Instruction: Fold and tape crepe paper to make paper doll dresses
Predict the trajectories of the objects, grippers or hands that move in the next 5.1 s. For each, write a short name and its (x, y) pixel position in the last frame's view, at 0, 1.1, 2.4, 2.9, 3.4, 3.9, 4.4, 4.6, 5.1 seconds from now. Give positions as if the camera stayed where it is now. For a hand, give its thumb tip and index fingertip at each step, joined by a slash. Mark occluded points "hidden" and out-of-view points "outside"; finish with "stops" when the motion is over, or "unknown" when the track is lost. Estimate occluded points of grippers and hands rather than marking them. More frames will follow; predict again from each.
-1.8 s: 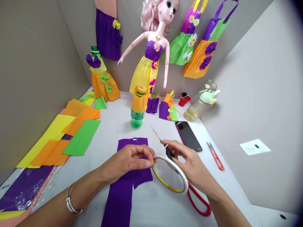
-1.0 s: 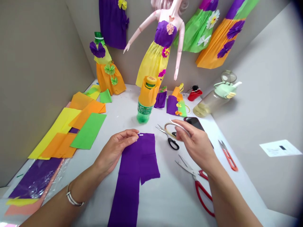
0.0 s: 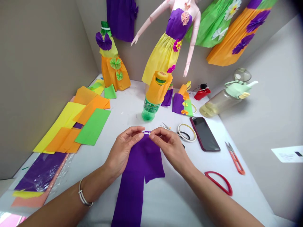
purple crepe paper sheet: (137, 172) (137, 172) (137, 172) (137, 172) (137, 172) (140, 159) (124, 149) (119, 146) (119, 146)
small white tape piece: (146, 133) (144, 141) (146, 141) (146, 141) (146, 141) (144, 137) (128, 126) (122, 122) (122, 122)
left hand: (143, 134)/(144, 130) (142, 146)/(143, 142) (143, 138)/(144, 138) (138, 132)/(140, 133) (138, 136)/(138, 133) (135, 132)/(133, 131) unknown
right hand: (150, 135)/(150, 140) (149, 138)/(148, 142) (198, 133)/(214, 124) (197, 132)/(212, 124) (218, 131)/(224, 125) (228, 134)/(226, 127) (215, 136)/(209, 125) (216, 135)/(215, 120) (220, 135)/(216, 121)

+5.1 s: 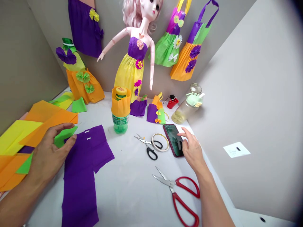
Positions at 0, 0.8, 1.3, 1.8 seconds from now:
right hand: (186, 141)/(181, 127) (186, 142)/(178, 131) (189, 142)/(182, 133) (194, 140)/(187, 134)

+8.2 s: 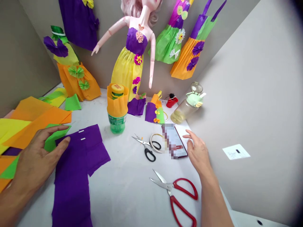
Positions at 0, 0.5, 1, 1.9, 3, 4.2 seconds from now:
purple crepe paper sheet: (77, 169) (77, 169) (77, 169) (79, 165) (84, 172) (79, 171)
right hand: (190, 141)/(186, 131) (198, 136)/(195, 145) (100, 196)/(89, 186) (94, 176)/(86, 174) (97, 169)/(89, 168) (86, 187)/(87, 197)

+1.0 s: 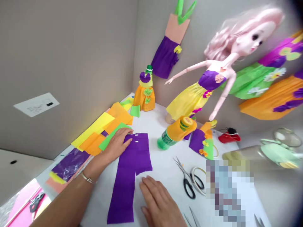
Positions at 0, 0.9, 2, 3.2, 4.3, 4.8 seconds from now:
purple crepe paper sheet: (130, 169) (131, 160) (134, 168) (131, 165) (132, 157) (132, 156)
small white tape piece: (137, 142) (136, 142) (136, 143) (137, 140) (138, 137) (139, 136)
left hand: (131, 138)/(133, 133) (125, 196)/(127, 196) (130, 136)/(130, 135) (131, 133)/(132, 135) (133, 130)/(134, 132) (133, 130)/(134, 131)
right hand: (148, 200)/(142, 185) (143, 179)/(136, 172) (145, 174)/(139, 168) (135, 183)/(135, 192) (142, 189)/(136, 191) (131, 190)/(128, 190)

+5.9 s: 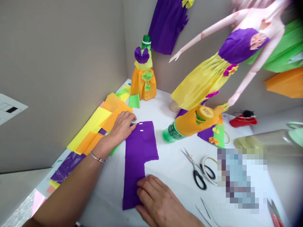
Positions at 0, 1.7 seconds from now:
small white tape piece: (142, 131) (147, 134)
left hand: (135, 123)/(136, 122) (146, 177)/(135, 188)
right hand: (137, 204)/(136, 196) (199, 209)/(199, 224)

